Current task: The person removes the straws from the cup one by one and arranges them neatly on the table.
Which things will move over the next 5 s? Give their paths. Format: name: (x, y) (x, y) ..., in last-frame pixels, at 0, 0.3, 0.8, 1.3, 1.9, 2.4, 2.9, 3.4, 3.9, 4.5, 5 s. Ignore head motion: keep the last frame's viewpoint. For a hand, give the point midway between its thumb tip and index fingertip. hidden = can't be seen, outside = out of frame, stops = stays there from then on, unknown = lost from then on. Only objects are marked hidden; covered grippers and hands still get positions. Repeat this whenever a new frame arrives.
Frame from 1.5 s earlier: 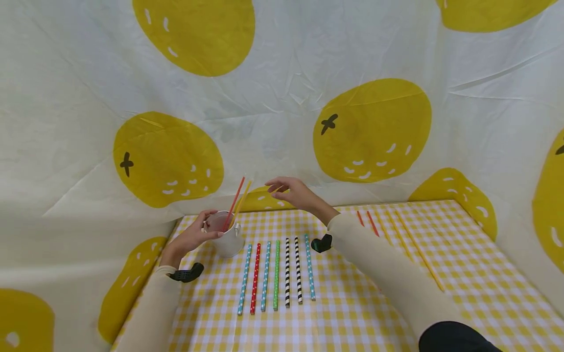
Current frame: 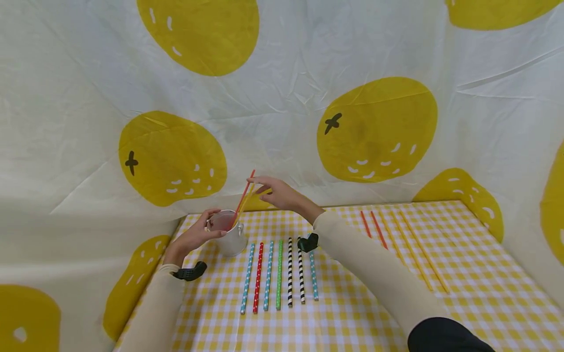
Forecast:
red plastic straw: (243, 198) (248, 193) (263, 179) (285, 179) (311, 198) (332, 203) (354, 204) (365, 207) (383, 210) (399, 207) (416, 214)
right hand: (258, 189) (266, 182) (284, 168) (304, 160) (321, 165) (338, 172) (355, 175) (369, 182) (384, 183) (400, 188) (415, 191)

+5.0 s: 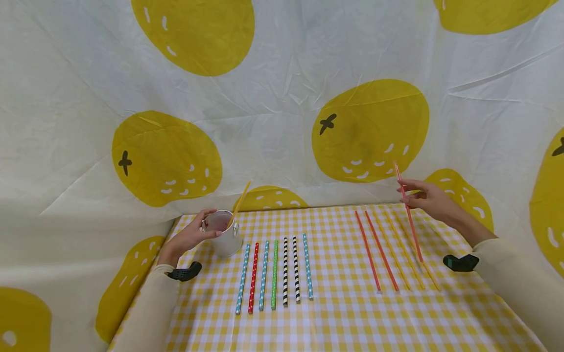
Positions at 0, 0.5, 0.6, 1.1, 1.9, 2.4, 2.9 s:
red plastic straw: (409, 213) (424, 225) (428, 231) (428, 247) stops
right hand: (408, 191) (420, 203) (421, 207) (422, 229) (420, 235) (416, 224) (393, 209)

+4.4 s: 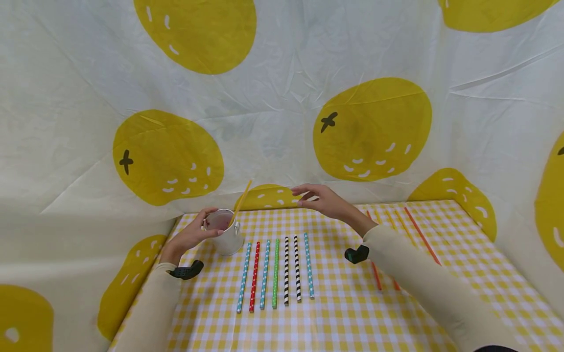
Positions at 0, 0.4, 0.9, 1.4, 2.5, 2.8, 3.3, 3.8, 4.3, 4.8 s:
yellow plastic straw: (241, 202) (241, 202) (241, 202) (240, 203) (258, 194) (274, 185) (305, 196) (334, 212) (355, 215) (375, 212)
right hand: (300, 198) (279, 198) (258, 203) (250, 205) (282, 184) (297, 176) (320, 177) (337, 184) (353, 187) (371, 187)

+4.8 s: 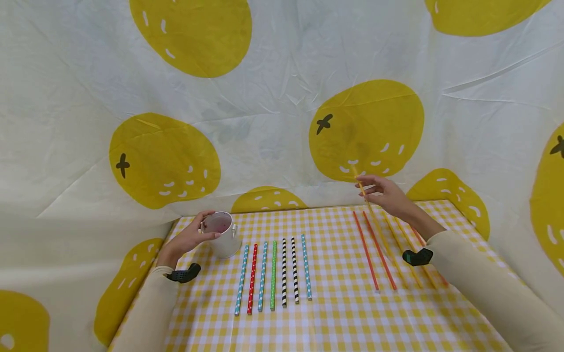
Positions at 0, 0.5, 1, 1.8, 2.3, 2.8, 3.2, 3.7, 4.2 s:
yellow plastic straw: (371, 212) (389, 214) (412, 217) (430, 227) (433, 236) (436, 245) stops
right hand: (366, 188) (388, 186) (407, 191) (423, 205) (425, 218) (430, 232) stops

